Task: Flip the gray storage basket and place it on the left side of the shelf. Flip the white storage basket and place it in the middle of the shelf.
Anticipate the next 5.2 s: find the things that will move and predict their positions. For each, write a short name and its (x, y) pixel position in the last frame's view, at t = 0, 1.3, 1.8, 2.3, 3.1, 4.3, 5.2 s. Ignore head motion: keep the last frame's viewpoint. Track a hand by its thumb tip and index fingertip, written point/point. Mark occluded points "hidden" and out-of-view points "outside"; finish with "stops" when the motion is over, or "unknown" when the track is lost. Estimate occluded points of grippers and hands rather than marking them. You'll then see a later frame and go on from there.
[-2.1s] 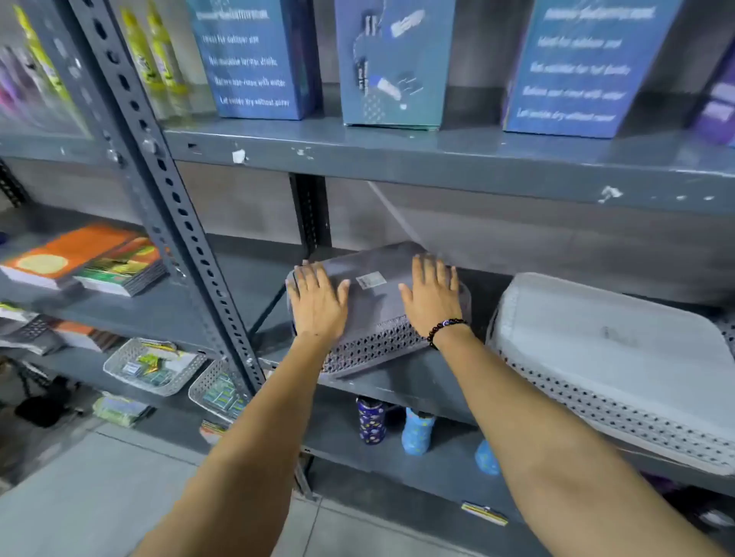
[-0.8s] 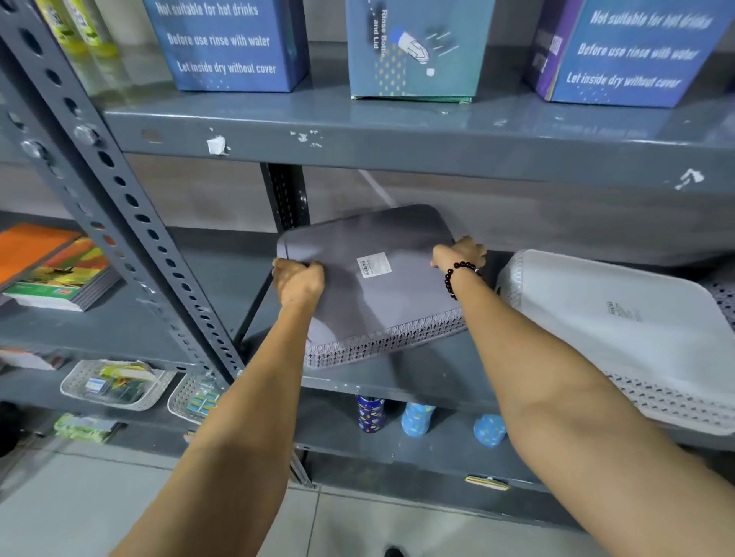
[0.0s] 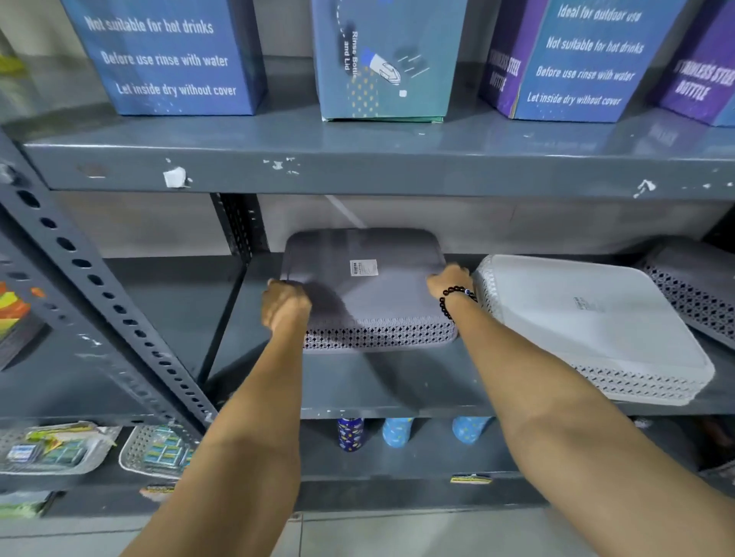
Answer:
gray perforated plastic basket: (365, 287) (357, 323) (358, 327) (356, 326) (338, 326) stops
white perforated plastic basket: (588, 325) (588, 325) (588, 325) (588, 325) (585, 331) (563, 295) (552, 322)
left hand: (280, 289)/(273, 291) (235, 306)/(256, 312) unknown
right hand: (433, 278)/(449, 272) (475, 304)/(469, 297) (457, 332)/(456, 333) (463, 319)/(463, 320) (602, 309)/(596, 324) outside/(687, 267) (692, 332)/(671, 321)

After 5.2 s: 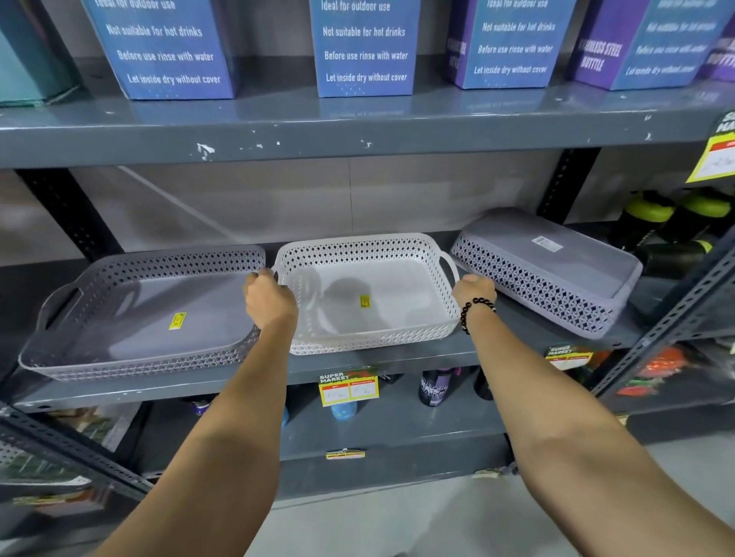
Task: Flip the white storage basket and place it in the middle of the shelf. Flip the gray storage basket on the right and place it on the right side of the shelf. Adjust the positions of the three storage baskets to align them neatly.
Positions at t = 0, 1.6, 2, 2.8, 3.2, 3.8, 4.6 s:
white perforated plastic basket: (365, 293) (340, 295) (340, 295) (340, 295) (340, 295) (362, 295) (360, 296)
gray perforated plastic basket: (547, 269) (533, 249) (540, 254) (532, 281) (536, 279) (547, 279) (547, 279)
left hand: (275, 291)/(273, 279) (485, 199)/(460, 211) (453, 214)/(471, 231) (458, 278)/(449, 266) (458, 260)/(437, 255) (275, 268)/(247, 273) (271, 270)/(256, 271)
right hand: (464, 289)/(455, 281) (638, 215)/(641, 225) (682, 227)/(660, 252) unknown

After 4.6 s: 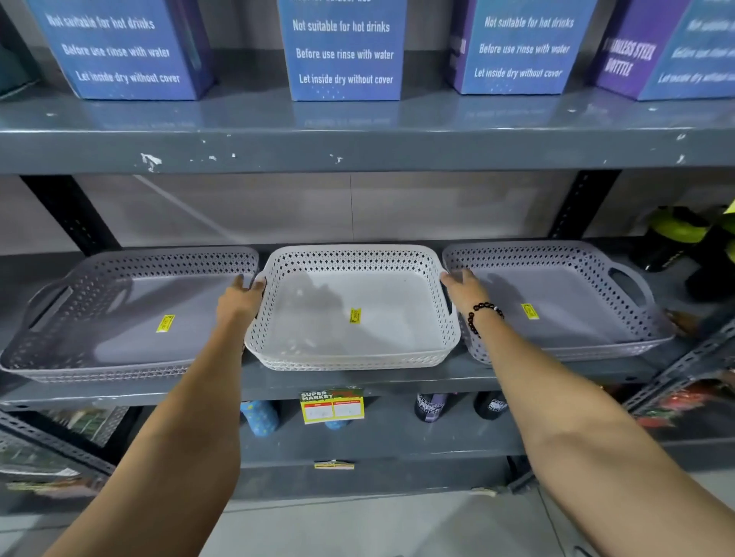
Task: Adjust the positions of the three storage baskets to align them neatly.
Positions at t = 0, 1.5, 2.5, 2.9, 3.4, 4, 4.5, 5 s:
left hand: (258, 278)/(244, 276) (250, 288)/(258, 269) (245, 300)/(255, 276) stops
right hand: (443, 271)/(459, 267) (448, 285)/(449, 265) (455, 297)/(452, 268) stops

